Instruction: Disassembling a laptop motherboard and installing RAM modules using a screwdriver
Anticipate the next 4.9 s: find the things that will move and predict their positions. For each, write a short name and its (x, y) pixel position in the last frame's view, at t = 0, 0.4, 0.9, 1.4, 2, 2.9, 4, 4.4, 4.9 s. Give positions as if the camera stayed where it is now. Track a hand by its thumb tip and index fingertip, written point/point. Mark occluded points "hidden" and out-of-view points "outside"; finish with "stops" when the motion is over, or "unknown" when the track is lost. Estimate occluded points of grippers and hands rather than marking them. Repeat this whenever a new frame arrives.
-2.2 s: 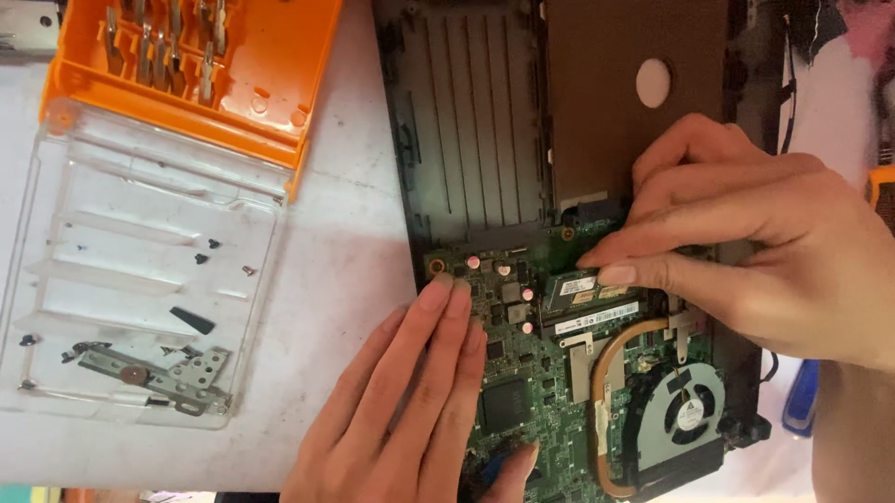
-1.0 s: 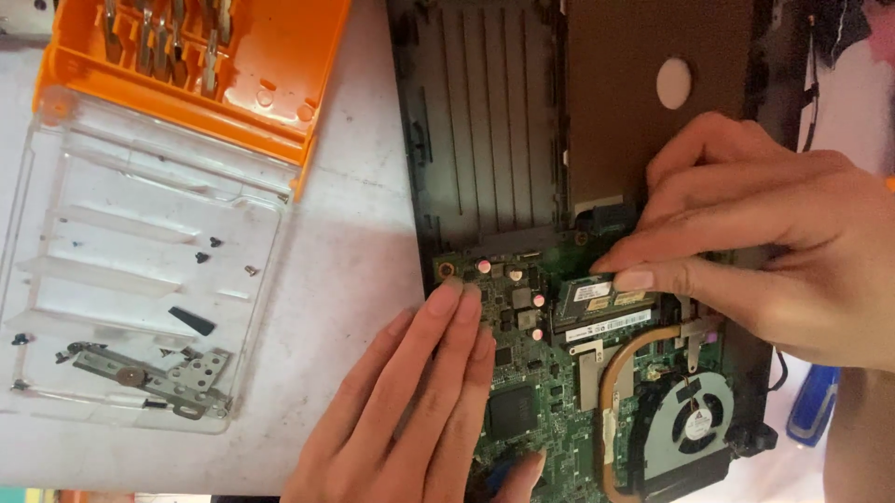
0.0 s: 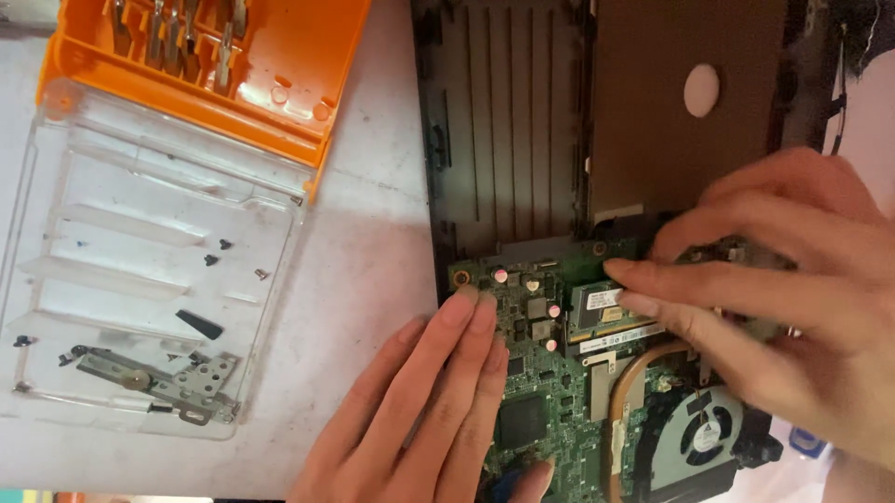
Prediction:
green RAM module with white label: (615, 303) (605, 300) (598, 304) (599, 304) (594, 303) (601, 301) (600, 300) (602, 300) (610, 301)
left hand: (558, 469)/(509, 338) (552, 459)/(505, 339) (555, 445)/(499, 343) (556, 440)/(502, 340) (554, 440)/(503, 341) (553, 433)/(504, 342) (545, 430)/(501, 336) (544, 436)/(497, 338) (552, 438)/(499, 341)
right hand: (641, 312)/(609, 272) (627, 340)/(596, 260) (623, 331)/(588, 273) (614, 320)/(603, 270) (606, 324)/(600, 276) (606, 354)/(615, 282) (589, 361)/(578, 289) (615, 370)/(631, 259) (622, 347)/(632, 261)

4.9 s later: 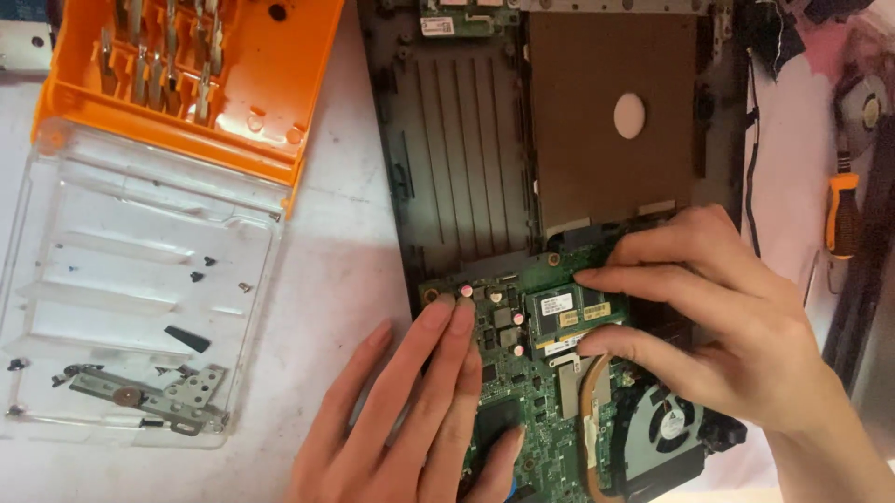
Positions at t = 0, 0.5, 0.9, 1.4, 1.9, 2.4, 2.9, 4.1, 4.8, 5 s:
green RAM module with white label: (573, 310) (576, 305) (576, 305) (576, 305) (574, 299) (570, 297) (557, 293) stops
left hand: (520, 434)/(474, 351) (531, 426)/(481, 342) (535, 424)/(484, 340) (540, 423)/(485, 339) (528, 418)/(479, 336) (526, 417)/(478, 342) (513, 411)/(470, 336) (506, 400)/(466, 336) (505, 400)/(469, 321) (511, 404)/(467, 329)
right hand: (584, 351)/(589, 275) (623, 345)/(617, 266) (623, 334)/(634, 248) (618, 324)/(618, 251) (597, 309)/(602, 260) (586, 298)/(585, 261) (549, 284)/(531, 283) (535, 309)/(540, 276) (586, 331)/(590, 254) (587, 327)/(591, 258)

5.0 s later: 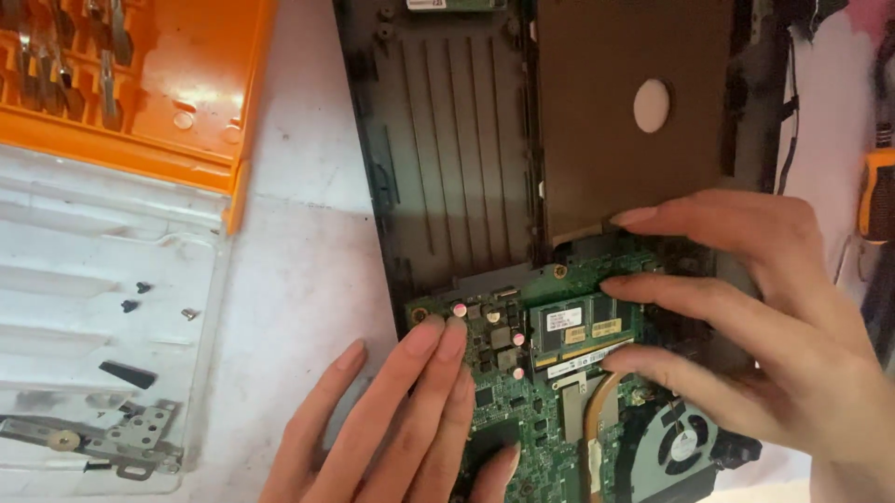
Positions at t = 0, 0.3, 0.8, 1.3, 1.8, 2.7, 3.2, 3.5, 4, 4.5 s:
green RAM module with white label: (579, 326) (579, 326) (577, 329) (575, 326) (578, 324) (578, 326) (578, 327) (578, 323) (580, 329) (611, 344)
left hand: (518, 460)/(467, 365) (520, 457)/(474, 369) (520, 453)/(474, 363) (514, 452)/(466, 369) (514, 451)/(466, 369) (512, 456)/(469, 368) (517, 461)/(473, 376) (519, 453)/(473, 371) (519, 454)/(474, 373) (540, 478)/(496, 387)
right hand: (608, 365)/(614, 285) (561, 395)/(568, 288) (550, 382)/(562, 294) (596, 342)/(596, 276) (600, 342)/(586, 285) (594, 334)/(593, 288) (597, 341)/(603, 308) (592, 341)/(588, 291) (580, 345)/(572, 312) (599, 404)/(604, 297)

